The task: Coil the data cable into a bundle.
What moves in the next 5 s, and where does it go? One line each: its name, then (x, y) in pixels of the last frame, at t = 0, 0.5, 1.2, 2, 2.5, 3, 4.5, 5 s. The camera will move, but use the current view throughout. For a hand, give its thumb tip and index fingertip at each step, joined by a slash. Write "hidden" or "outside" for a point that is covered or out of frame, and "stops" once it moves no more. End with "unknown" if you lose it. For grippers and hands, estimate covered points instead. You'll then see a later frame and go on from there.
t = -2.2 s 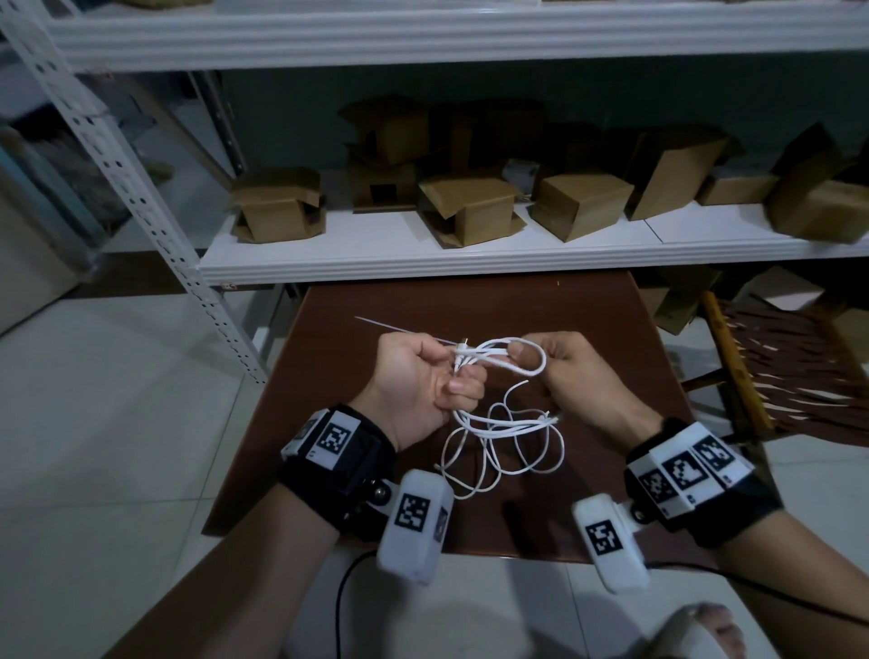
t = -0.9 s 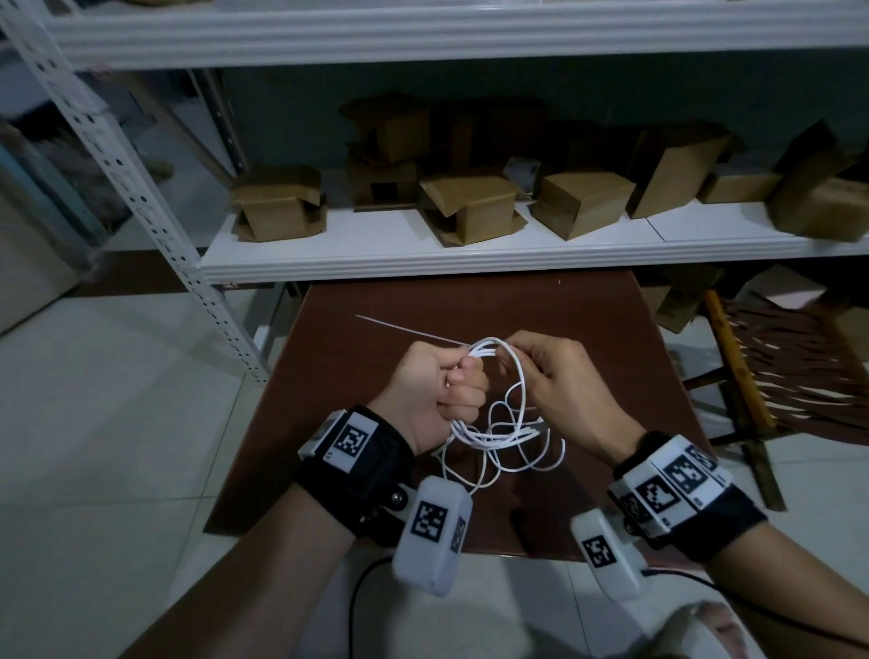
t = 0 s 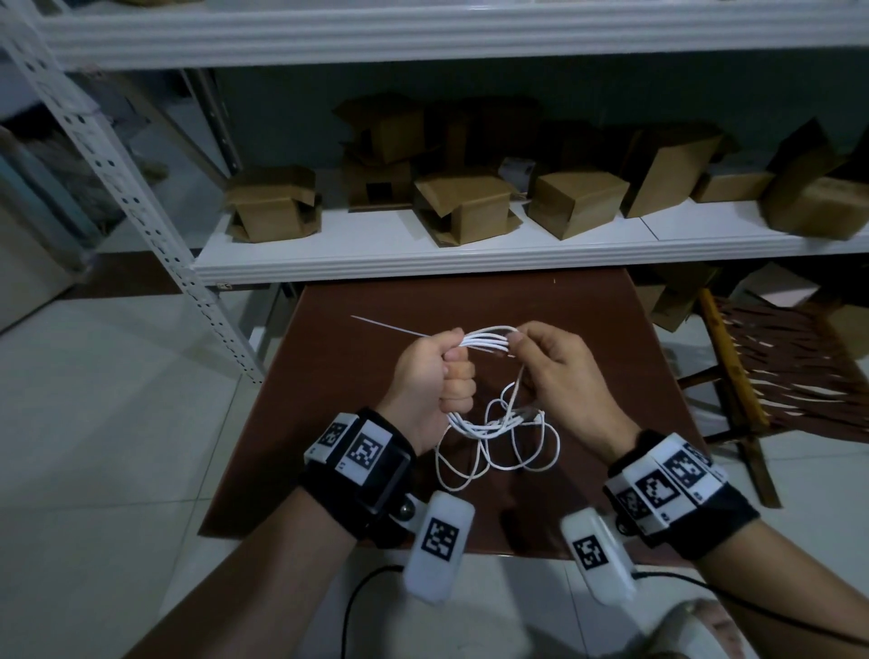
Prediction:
white data cable: (492, 398) (484, 377) (494, 398) (495, 403) (496, 401) (496, 400) (468, 344) (442, 326)
left hand: (460, 336)/(447, 357) (433, 320)/(423, 345) (467, 329)/(454, 356) (478, 347)/(475, 372) (467, 349)/(477, 367) (468, 349)/(457, 364) (407, 294)/(402, 345) (380, 290)/(377, 337)
right hand: (511, 333)/(514, 361) (521, 321)/(499, 327) (509, 324)/(504, 359) (505, 325)/(528, 367) (499, 327)/(522, 370) (505, 320)/(527, 362) (471, 336)/(472, 379) (472, 372)/(481, 366)

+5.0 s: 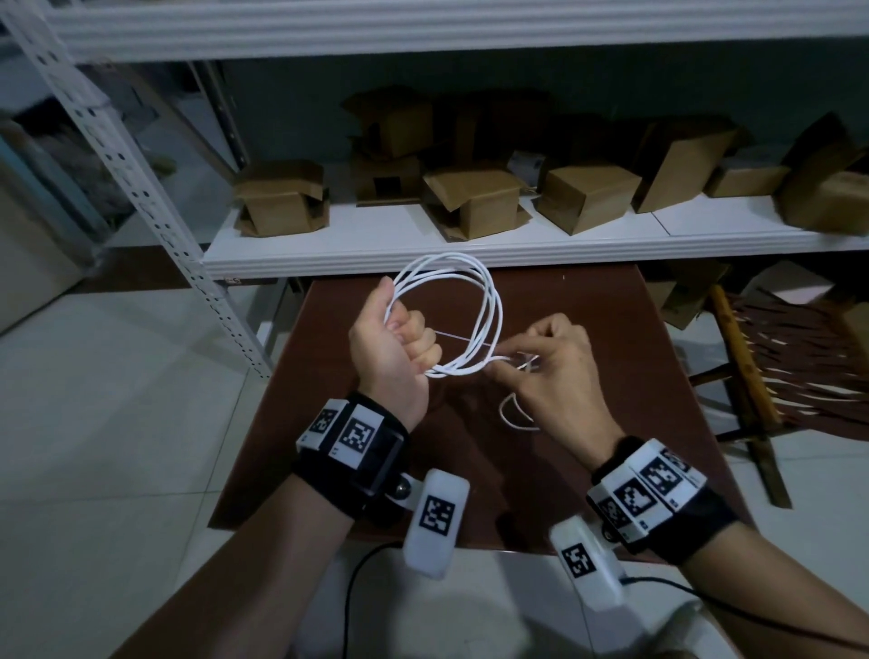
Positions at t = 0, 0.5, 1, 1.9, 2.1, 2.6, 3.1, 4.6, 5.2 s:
white data cable: (452, 321) (462, 326) (475, 348) (495, 375) (494, 375) (495, 377) (499, 380) (504, 367) (499, 368)
left hand: (390, 284)/(387, 332) (399, 293)/(398, 340) (422, 304)/(415, 345) (488, 358)/(465, 354) (495, 348)/(487, 343) (501, 353)/(487, 360) (477, 342)/(473, 362) (471, 322)/(475, 347) (480, 339)/(445, 353)
right hand: (482, 367)/(491, 361) (500, 354)/(470, 337) (501, 326)/(503, 332) (516, 312)/(554, 345) (515, 316)/(553, 350) (517, 318)/(553, 350) (519, 314)/(550, 352) (536, 297)/(574, 335) (514, 317)/(548, 339)

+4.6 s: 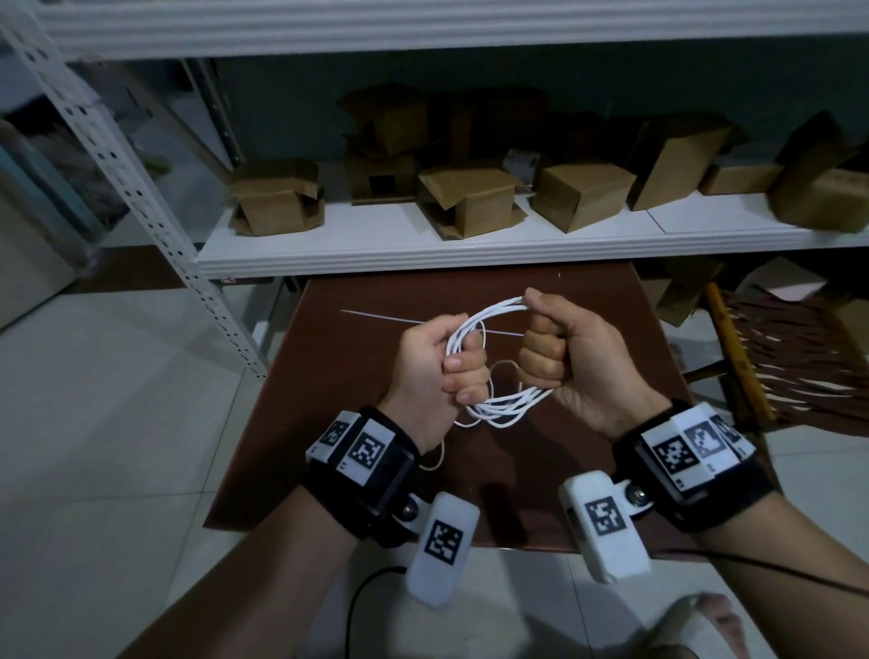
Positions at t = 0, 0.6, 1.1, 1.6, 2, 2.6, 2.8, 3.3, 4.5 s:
white data cable: (498, 364) (494, 365) (474, 342) (446, 344) (451, 346) (468, 355) (473, 359) (474, 355) (482, 375)
left hand: (465, 320)/(469, 345) (475, 337)/(440, 350) (449, 324)/(420, 354) (417, 309)/(386, 329) (423, 315)/(393, 333) (441, 325)/(410, 339) (445, 329)/(417, 341) (444, 339)/(420, 348) (460, 351)/(438, 356)
right hand: (530, 294)/(567, 332) (508, 314)/(541, 336) (483, 305)/(442, 351) (475, 351)/(488, 387) (488, 370)/(497, 362) (503, 341)/(501, 335) (529, 320)/(514, 323) (534, 300)/(533, 313) (511, 329)/(485, 334)

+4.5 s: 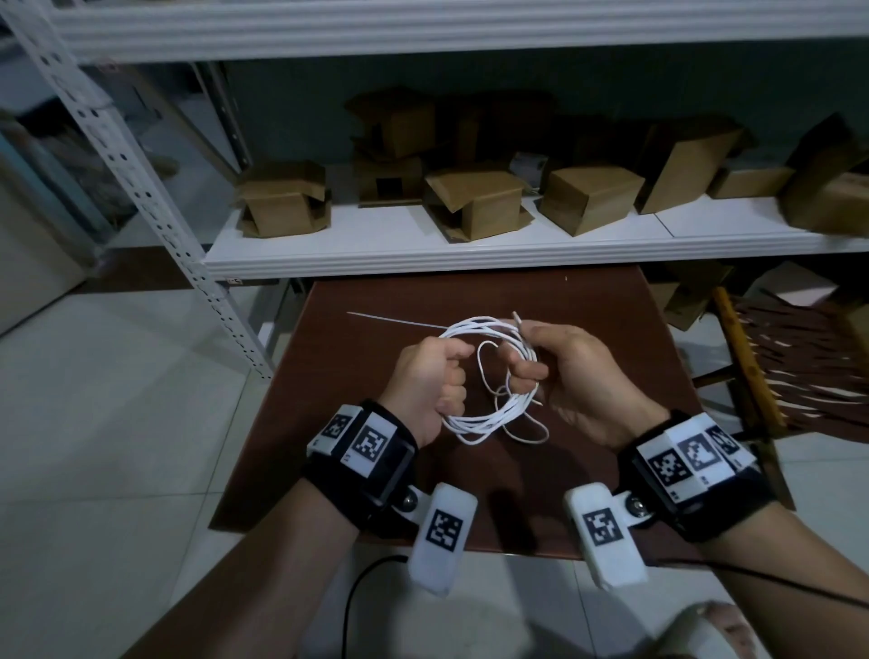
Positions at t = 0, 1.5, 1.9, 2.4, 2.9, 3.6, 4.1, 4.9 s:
white data cable: (490, 379) (497, 386) (499, 379) (508, 380) (501, 377) (447, 334) stops
left hand: (468, 355)/(445, 359) (479, 340)/(465, 359) (485, 334)/(493, 348) (504, 332)/(481, 353) (485, 331)/(457, 356) (415, 313)/(406, 344) stops
right hand: (519, 333)/(493, 338) (500, 347)/(525, 372) (512, 332)/(513, 346) (523, 326)/(520, 333) (509, 327)/(515, 337) (492, 346)/(462, 412) (512, 336)/(493, 344) (516, 356)/(504, 372)

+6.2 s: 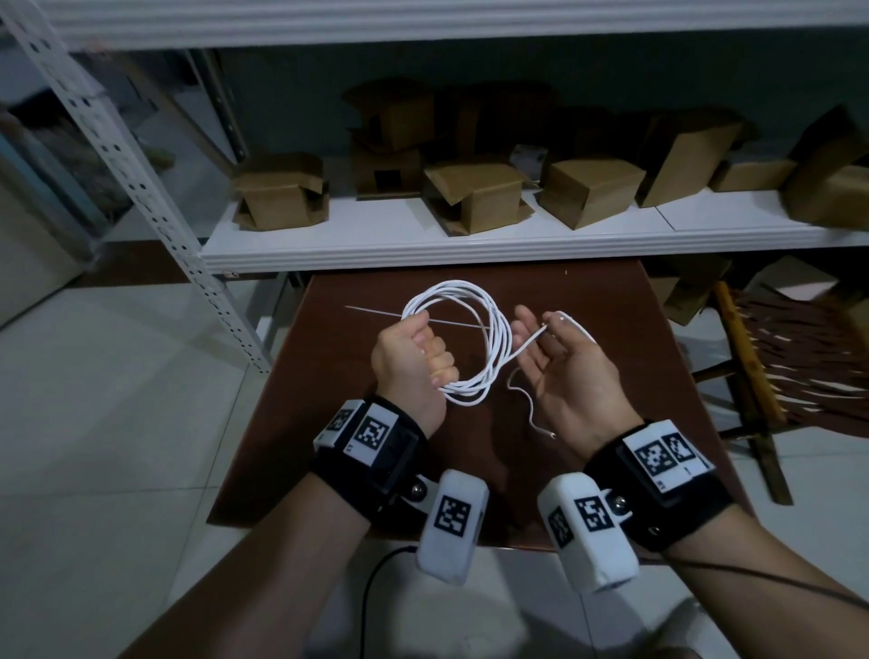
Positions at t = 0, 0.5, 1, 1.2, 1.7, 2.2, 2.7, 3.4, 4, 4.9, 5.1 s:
white data cable: (464, 344) (479, 357) (491, 373) (495, 378) (498, 373) (489, 351) (493, 361) (500, 364) (507, 359) (499, 380) (496, 380)
left hand: (428, 321)/(414, 345) (445, 327)/(429, 349) (460, 348)/(447, 358) (467, 354)/(453, 361) (470, 344)/(451, 355) (451, 323)/(436, 346) (461, 332)/(441, 352) (460, 296)/(487, 324) (459, 313)/(476, 317) (467, 297)/(474, 318) (448, 291)/(464, 311)
right hand: (547, 319)/(543, 317) (529, 324)/(491, 333) (532, 309)/(515, 321) (529, 309)/(502, 311) (505, 334)/(503, 302) (521, 304)/(513, 282) (501, 330)/(511, 330) (507, 332)/(482, 325) (521, 326)/(493, 324) (506, 340)/(488, 346) (501, 343)/(482, 349)

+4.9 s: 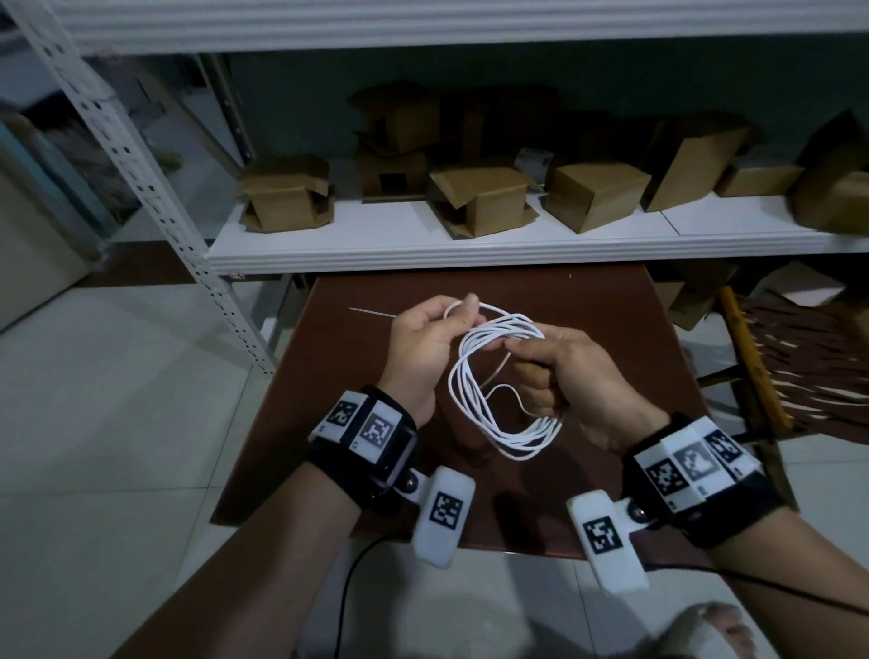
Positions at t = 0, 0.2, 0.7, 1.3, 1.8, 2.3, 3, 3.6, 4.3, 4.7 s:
white data cable: (502, 383) (499, 383) (502, 394) (506, 370) (532, 338) (535, 338) (509, 354) (530, 347) (510, 340) (497, 345)
left hand: (472, 300)/(478, 321) (452, 294)/(468, 314) (501, 327)/(499, 325) (400, 282)/(407, 288) (441, 329)/(429, 324) (504, 431)/(475, 352) (482, 282)/(494, 281) (526, 341)/(519, 351) (466, 311)/(473, 324) (440, 288)/(448, 336)
right hand: (510, 343)/(491, 349) (505, 346)/(486, 352) (502, 359)/(487, 366) (525, 336)/(505, 340) (570, 300)/(547, 298) (566, 299)/(543, 296) (534, 310)/(512, 311) (565, 294)/(545, 298) (536, 300)/(515, 301) (516, 306)/(495, 308)

